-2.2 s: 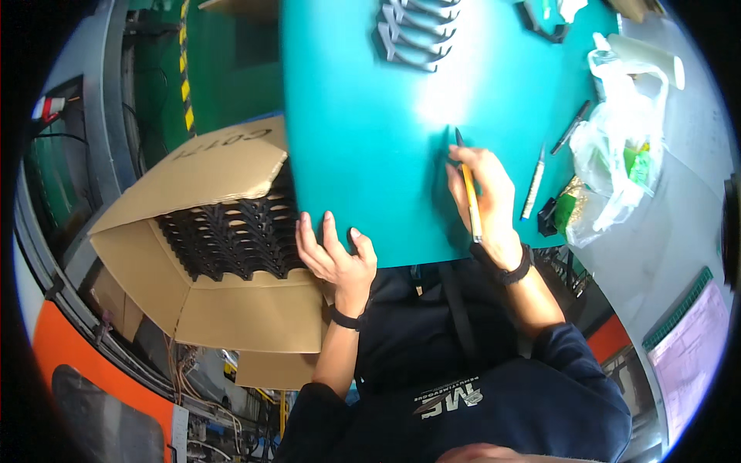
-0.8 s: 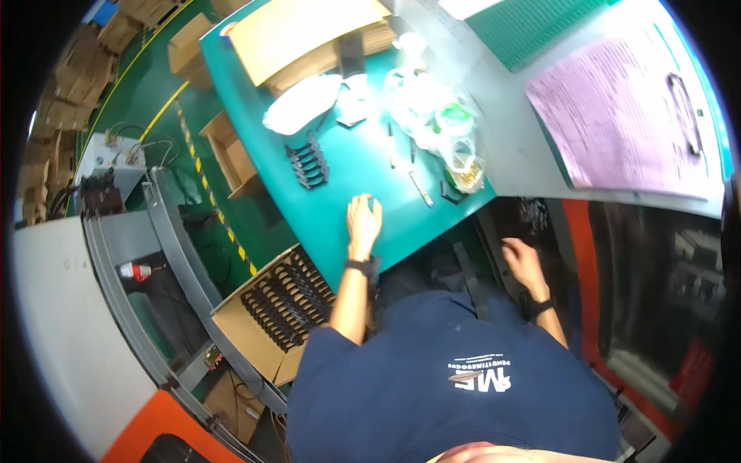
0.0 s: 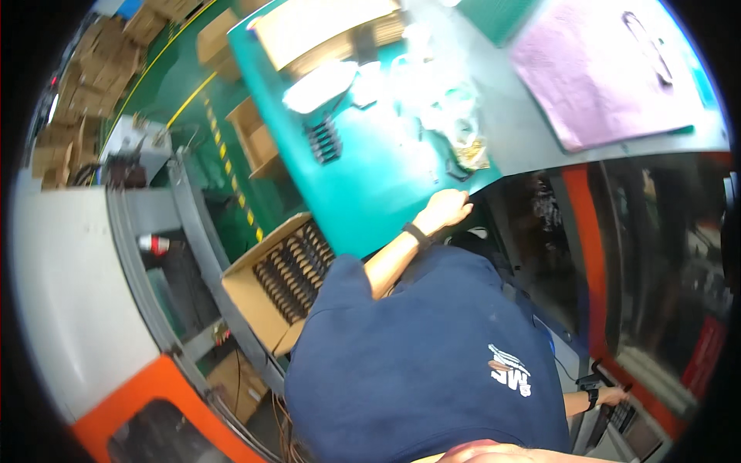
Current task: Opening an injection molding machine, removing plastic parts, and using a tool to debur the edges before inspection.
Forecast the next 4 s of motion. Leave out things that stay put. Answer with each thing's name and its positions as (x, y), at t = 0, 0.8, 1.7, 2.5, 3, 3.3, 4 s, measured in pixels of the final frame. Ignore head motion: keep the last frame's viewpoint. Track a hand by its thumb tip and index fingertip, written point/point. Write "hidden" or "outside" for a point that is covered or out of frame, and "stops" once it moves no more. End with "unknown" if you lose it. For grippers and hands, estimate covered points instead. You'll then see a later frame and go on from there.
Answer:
orange sliding machine door with window: (660, 278) (707, 139) hidden hidden hidden hidden hidden
left hand: (474, 206)/(466, 203) (599, 262)/(616, 234) (555, 232)/(554, 224) (615, 254)/(614, 248) (598, 244)/(593, 236) (604, 248)/(600, 240) (675, 244)/(670, 242)
right hand: (627, 392)/(621, 391) (680, 303)/(674, 291) (680, 290)/(676, 287) (689, 263)/(687, 253) (694, 209)/(698, 208) (700, 206)/(704, 205) (665, 250)/(678, 239)

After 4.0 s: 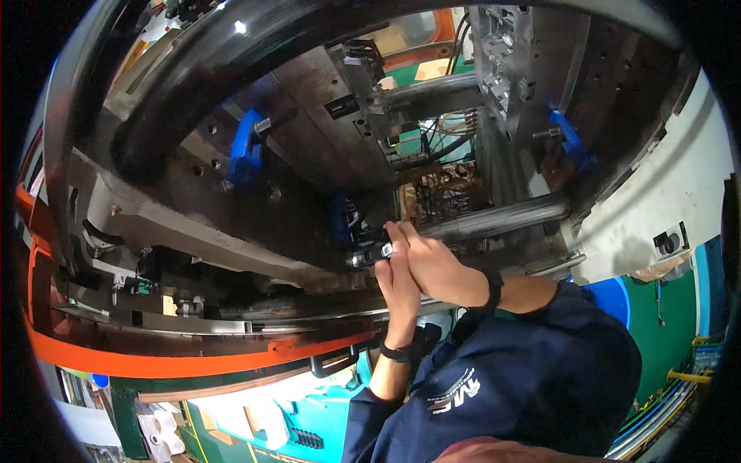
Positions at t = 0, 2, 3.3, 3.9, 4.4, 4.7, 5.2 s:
nested pair of curved black plastic parts: (370, 253) (357, 433) (354, 442) stops
left hand: (398, 245)/(404, 239) (367, 432)/(362, 436) (344, 360)/(345, 360) (334, 377)/(332, 374) (336, 371)/(335, 368) (348, 361)/(348, 360) (345, 363)/(346, 362)
right hand: (403, 268)/(393, 234) (364, 402)/(372, 400) (394, 345)/(396, 345) (351, 364)/(356, 369) (353, 357)/(352, 369) (366, 352)/(365, 364) (372, 353)/(370, 364)

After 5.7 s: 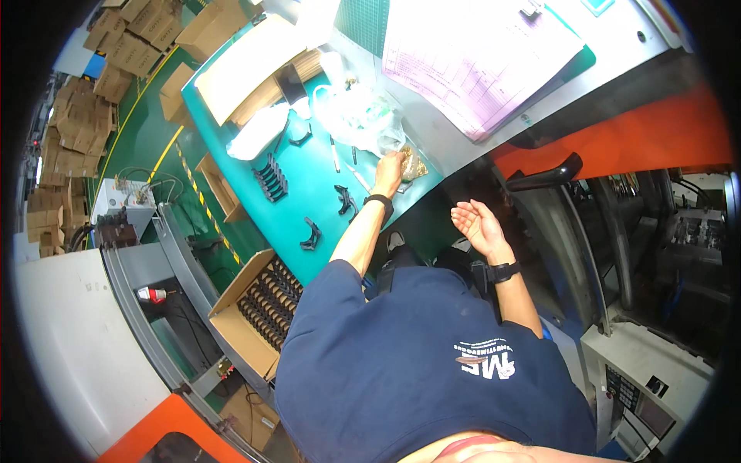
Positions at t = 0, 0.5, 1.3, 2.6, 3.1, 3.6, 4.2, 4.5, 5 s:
handful of small brass inserts: (403, 154) (482, 202) hidden hidden hidden hidden hidden (628, 296) (610, 305)
left hand: (401, 160)/(403, 158) (476, 206)/(486, 202) (705, 224)/(703, 222) (717, 219)/(716, 217) (713, 221)/(712, 220) (676, 297)/(678, 297) (636, 296)/(639, 300) (668, 278)/(668, 276) (716, 225)/(714, 224)
right hand: (474, 200)/(460, 204) (480, 190)/(466, 190) (578, 291)/(574, 284) (597, 300)/(593, 291) (592, 302)/(588, 293) (638, 312)/(639, 299) (640, 299)/(642, 287) (639, 301)/(639, 287) (620, 306)/(620, 297)

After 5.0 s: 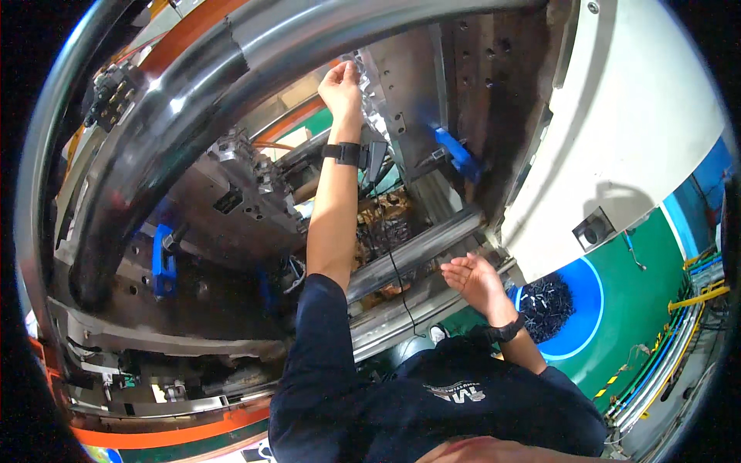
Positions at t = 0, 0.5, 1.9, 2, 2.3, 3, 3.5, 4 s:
handful of small brass inserts: (463, 278) (463, 276) hidden hidden (434, 270) hidden hidden hidden
left hand: (349, 62)/(351, 62) (353, 63)/(355, 66) (432, 277)/(433, 270) (432, 275)/(433, 268) (398, 217)/(401, 213) (353, 86)/(355, 88) (353, 86)/(353, 87) (354, 103)/(356, 87)
right hand: (470, 253)/(455, 261) (470, 252)/(454, 261) (436, 247)/(421, 253) (436, 247)/(421, 253) (440, 246)/(423, 254) (462, 254)/(456, 265) (457, 257)/(451, 268) (459, 260)/(453, 271)

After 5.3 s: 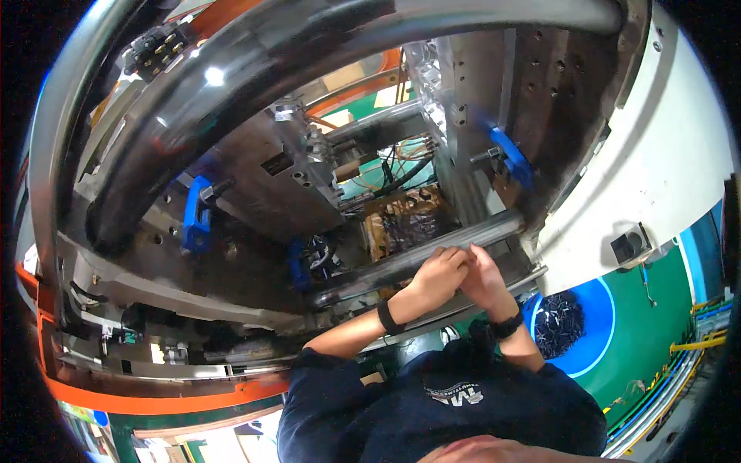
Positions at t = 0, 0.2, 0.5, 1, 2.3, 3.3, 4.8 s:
orange sliding machine door with window: (174, 411) (174, 411) (174, 411) (174, 411) (174, 411) (174, 411) (396, 359)
left hand: (459, 280)/(462, 272) (459, 277)/(464, 269) (463, 276)/(465, 269) (453, 181)/(455, 177) (428, 92)/(427, 87) (387, 358)/(381, 362) outside
right hand: (473, 245)/(455, 250) (472, 246)/(456, 250) (475, 247)/(461, 249) (488, 246)/(470, 251) (495, 262)/(483, 263) (412, 328)/(405, 330) (477, 339)/(481, 333)

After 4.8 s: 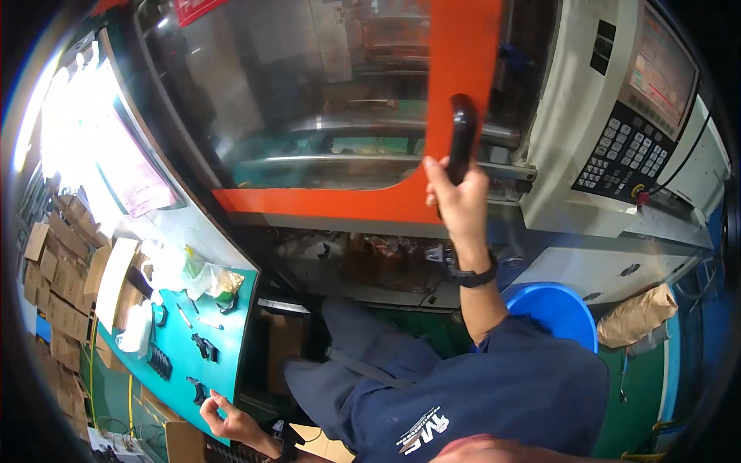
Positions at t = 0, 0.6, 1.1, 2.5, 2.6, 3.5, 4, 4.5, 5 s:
metal deburring blade with wrapped handle: (211, 325) (211, 325) (211, 325) (197, 325) (197, 326) (184, 324) (198, 330) (199, 339) (200, 342)
orange sliding machine door with window: (324, 98) (362, 115) (372, 123) (298, 180) stops
curved black plastic part: (212, 352) (212, 352) (212, 352) (216, 342) (218, 342) (236, 350) (252, 365) stops
left hand: (212, 394)/(217, 401) (216, 356)/(218, 362) (209, 372)/(212, 379) (212, 336)/(206, 342) (213, 338)/(207, 342) (230, 360)/(210, 352) (238, 372)/(218, 370) (242, 373)/(218, 371) (224, 381)/(223, 374)
right hand: (429, 160)/(437, 168) (541, 172)/(542, 178) (545, 173)/(543, 180) (216, 322)/(208, 316) (216, 322)/(208, 316) (217, 341)/(218, 339) (230, 320)/(234, 335) (238, 353)/(235, 345) (240, 356)/(239, 350)

